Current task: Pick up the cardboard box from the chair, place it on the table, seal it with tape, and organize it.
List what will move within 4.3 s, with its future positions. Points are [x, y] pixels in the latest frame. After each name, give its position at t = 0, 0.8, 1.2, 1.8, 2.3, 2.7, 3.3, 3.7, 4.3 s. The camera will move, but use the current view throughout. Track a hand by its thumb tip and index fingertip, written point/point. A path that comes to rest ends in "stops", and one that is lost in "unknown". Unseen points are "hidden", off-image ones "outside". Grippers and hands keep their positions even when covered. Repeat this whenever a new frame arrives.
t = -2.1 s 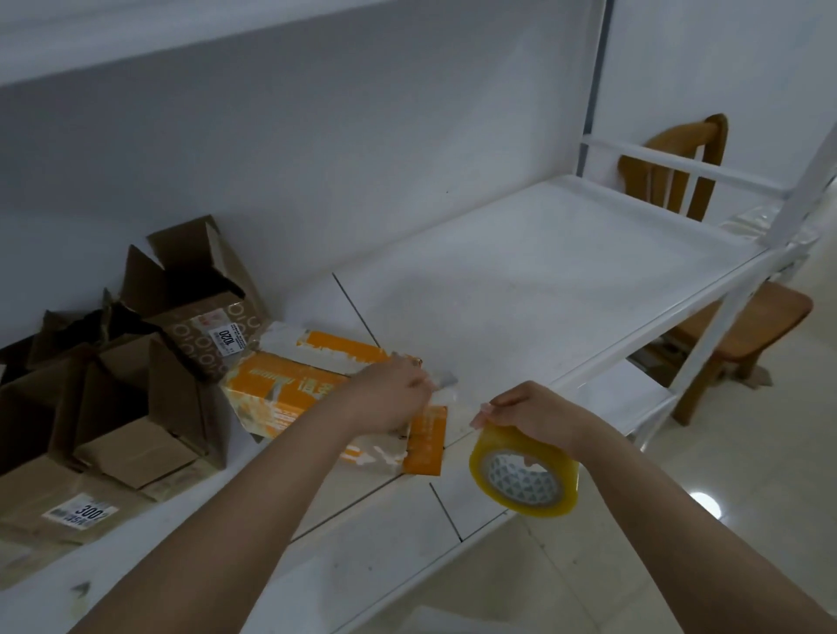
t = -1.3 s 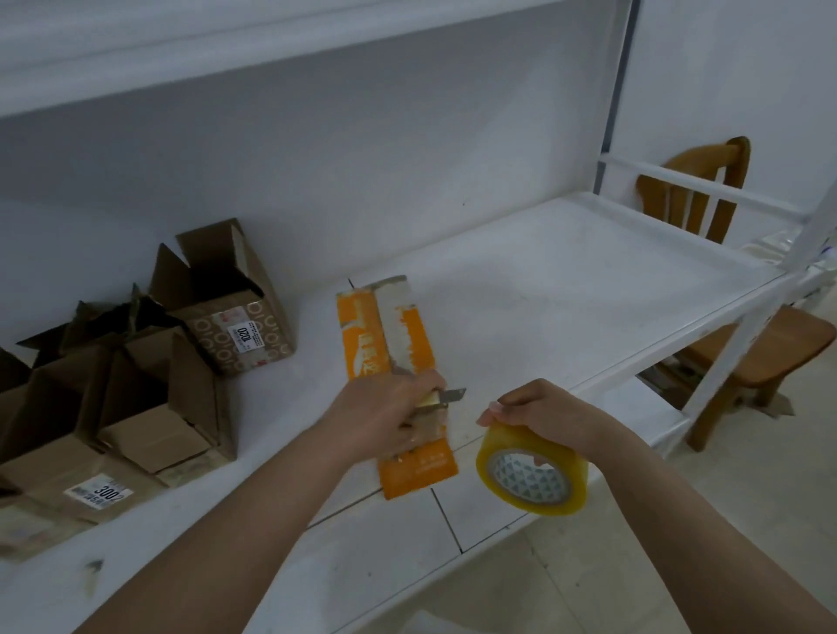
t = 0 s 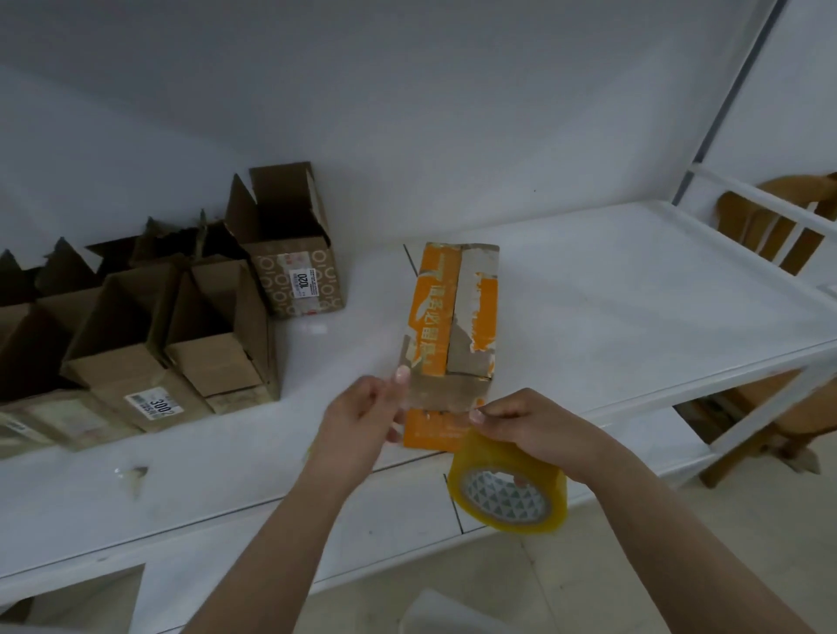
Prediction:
orange cardboard box: [451, 333] [451, 333] [451, 333] [451, 333] [454, 329] [464, 321] stops
yellowish packing tape roll: [506, 486] [580, 426] [579, 412] [554, 426] [548, 425] [550, 424] [548, 424] [549, 422] [590, 431]
yellow-green utility knife: hidden hidden hidden [325, 429] [325, 429] [336, 412] [456, 307] [495, 338] [515, 365]
left hand: [405, 368]/[402, 400] [372, 337]/[354, 368] [370, 336]/[354, 365] [396, 360]/[395, 388] [403, 368]/[393, 373] [339, 433]/[335, 419] [455, 317]/[464, 344] [500, 336]/[494, 370] [516, 364]/[499, 392]
right hand: [463, 406]/[453, 420] [524, 373]/[535, 385] [526, 351]/[534, 363] [496, 369]/[514, 380] [495, 369]/[511, 378] [498, 369]/[513, 376] [497, 370]/[513, 380] [522, 384]/[510, 374] [543, 375]/[530, 384]

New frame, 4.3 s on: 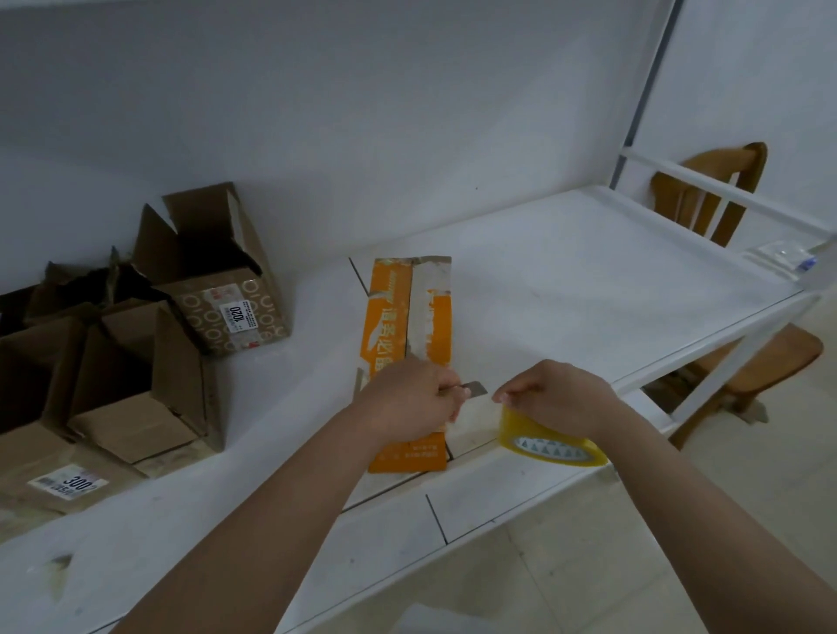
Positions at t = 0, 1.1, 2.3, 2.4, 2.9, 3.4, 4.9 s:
orange cardboard box: [408, 349] [408, 349] [391, 347] [394, 347] [399, 347] [398, 348] [404, 341]
yellowish packing tape roll: [552, 437] [558, 432] [547, 369] stops
yellow-green utility knife: [460, 393] [468, 363] [253, 442] stops
left hand: [468, 382]/[453, 415] [518, 364]/[507, 382] [358, 373]/[365, 346] [384, 382]/[387, 352] [380, 412]/[382, 361] [364, 417]/[364, 396] [406, 409]/[403, 339]
right hand: [498, 388]/[486, 399] [524, 354]/[503, 368] [420, 354]/[419, 343] [403, 375]/[405, 363] [419, 400]/[413, 365] [409, 401]/[411, 365] [431, 401]/[425, 350]

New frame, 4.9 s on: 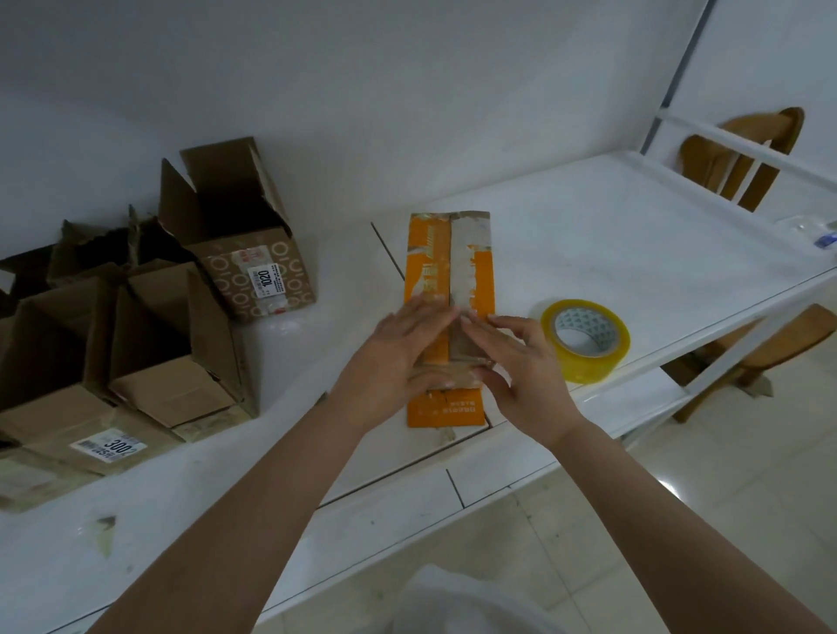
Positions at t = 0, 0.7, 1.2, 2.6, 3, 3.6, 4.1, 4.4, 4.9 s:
orange cardboard box: [449, 307] [450, 309] [450, 310] [449, 305] [445, 305] [447, 306] [430, 284] [443, 269] [434, 322]
left hand: [452, 376]/[449, 304] [446, 367]/[452, 317] [445, 367]/[451, 317] [421, 373]/[419, 326] [415, 365]/[416, 333] [506, 264]/[422, 230] [446, 270]/[374, 225] [425, 313]/[473, 206] [399, 299]/[409, 265]
right hand: [475, 369]/[471, 317] [490, 368]/[497, 381] [503, 369]/[506, 366] [476, 354]/[472, 327] [469, 351]/[469, 336] [546, 307]/[534, 293] [547, 246]/[540, 225] [559, 184]/[558, 157] [463, 317]/[487, 360]

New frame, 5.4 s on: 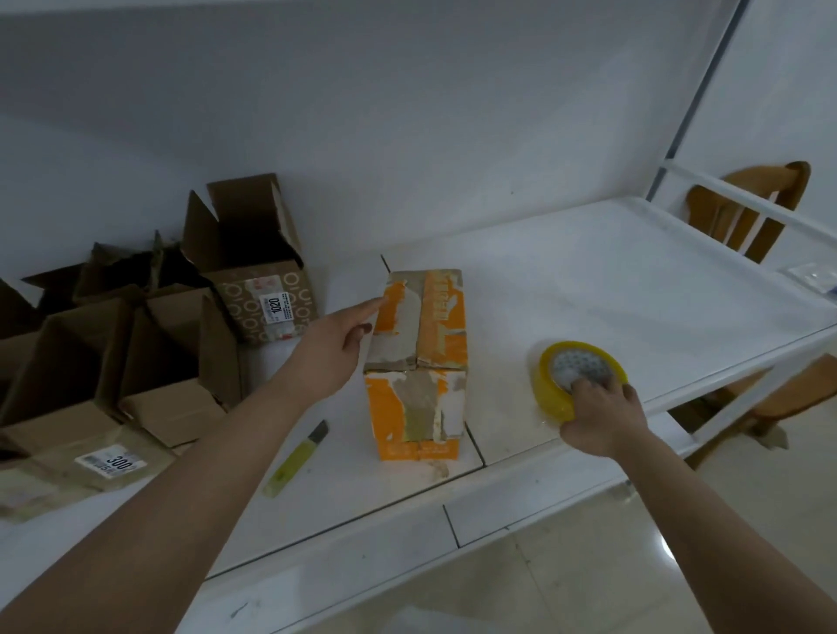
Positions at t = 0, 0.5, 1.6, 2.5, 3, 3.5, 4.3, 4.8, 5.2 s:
orange cardboard box: [418, 359] [421, 363] [421, 363] [418, 369] [414, 382] [423, 374] stops
yellowish packing tape roll: [579, 380] [578, 313] [584, 402] [517, 451] [526, 458] [527, 460] [558, 496] [587, 499] [593, 522]
yellow-green utility knife: [296, 459] [296, 459] [296, 459] [296, 459] [296, 459] [289, 427] [478, 402] [528, 444] [530, 444]
left hand: [355, 324]/[383, 294] [425, 274]/[431, 286] [331, 311]/[334, 347] [357, 375]/[361, 404] [360, 441]/[370, 435] [287, 417]/[288, 426] [464, 388]/[459, 428] [502, 422]/[476, 447] [506, 419]/[477, 438]
right hand: [570, 424]/[574, 395] [551, 342]/[589, 346] [518, 333]/[538, 362] [463, 396]/[489, 421] [464, 407]/[494, 426] [467, 407]/[499, 425] [505, 443]/[505, 440] [521, 438]/[510, 446] [532, 440]/[520, 454]

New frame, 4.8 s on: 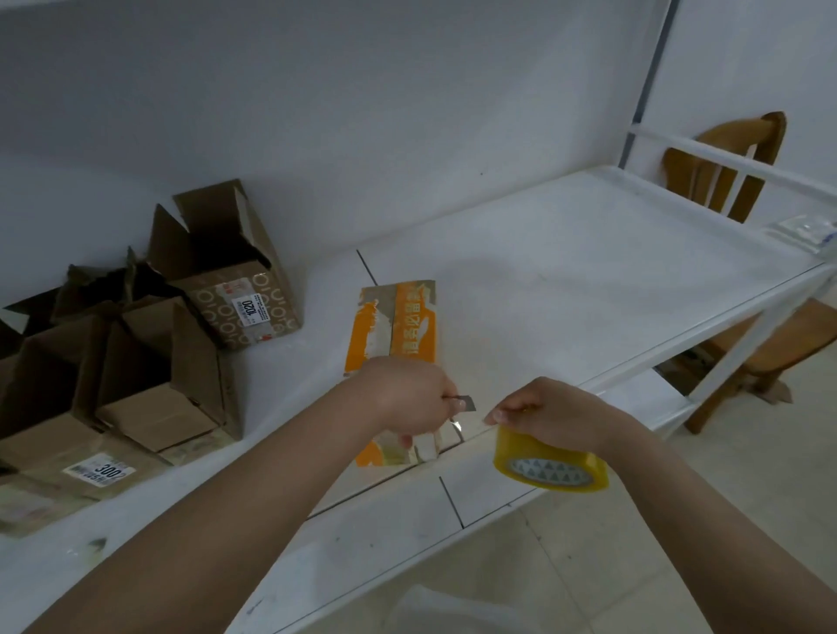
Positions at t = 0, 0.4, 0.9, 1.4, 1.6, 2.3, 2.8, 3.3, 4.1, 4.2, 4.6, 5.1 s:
orange cardboard box: [394, 353] [394, 353] [394, 353] [394, 353] [394, 353] [394, 353] [378, 364] [375, 366] [374, 371] stops
yellowish packing tape roll: [551, 460] [550, 479] [558, 463] [536, 412] [503, 355] [538, 348] stops
yellow-green utility knife: [452, 404] [466, 406] [453, 378] [452, 349] [455, 348] [319, 426] [257, 461] stops
left hand: [465, 395]/[438, 421] [470, 392]/[446, 413] [439, 408]/[433, 391] [498, 350]/[483, 367] [501, 339]/[491, 360] [294, 415]/[276, 396] [379, 424]/[377, 370] [327, 426]/[350, 384] [351, 436]/[352, 394] [351, 432]/[354, 396] [360, 421]/[355, 398] [349, 443]/[351, 396]
right hand: [488, 409]/[479, 418] [496, 410]/[487, 424] [515, 396]/[500, 409] [511, 341]/[493, 362] [504, 311]/[492, 302] [475, 339]/[479, 322] [394, 417]/[396, 383] [354, 427]/[398, 395] [360, 427]/[396, 392] [364, 427]/[395, 389] [371, 429]/[396, 388] [403, 426]/[434, 374]

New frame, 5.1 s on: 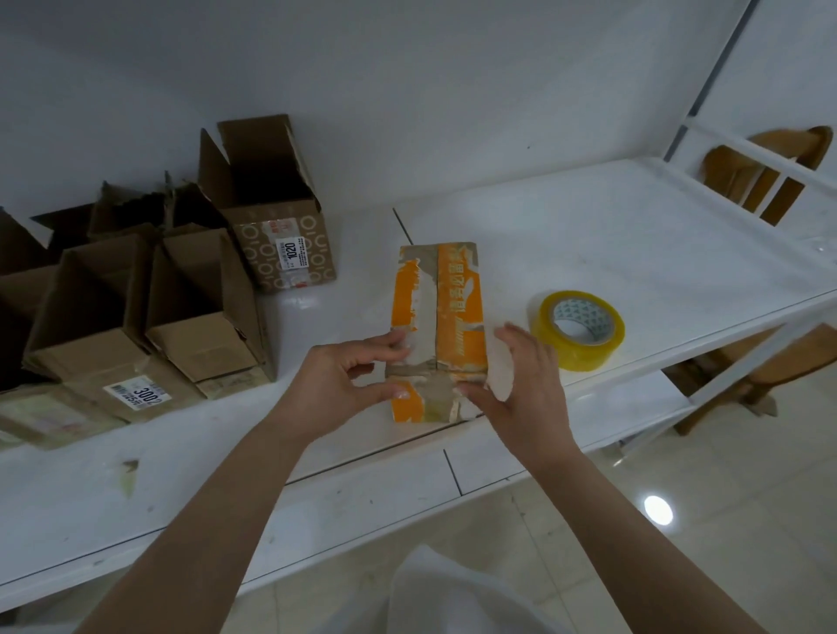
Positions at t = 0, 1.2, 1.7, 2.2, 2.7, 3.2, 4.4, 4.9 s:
orange cardboard box: [438, 329] [443, 328] [443, 327] [443, 327] [443, 323] [441, 313] [452, 335] [448, 334]
left hand: [406, 393]/[408, 348] [418, 381]/[403, 359] [421, 379]/[406, 358] [404, 376]/[409, 353] [435, 371]/[413, 342] [500, 352]/[447, 290] [397, 314]/[402, 320] [442, 325]/[409, 346]
right hand: [454, 384]/[487, 338] [462, 383]/[481, 399] [468, 367]/[499, 392] [456, 371]/[477, 366] [453, 365]/[460, 347] [516, 369]/[513, 345] [478, 337]/[489, 322] [462, 349]/[483, 315]

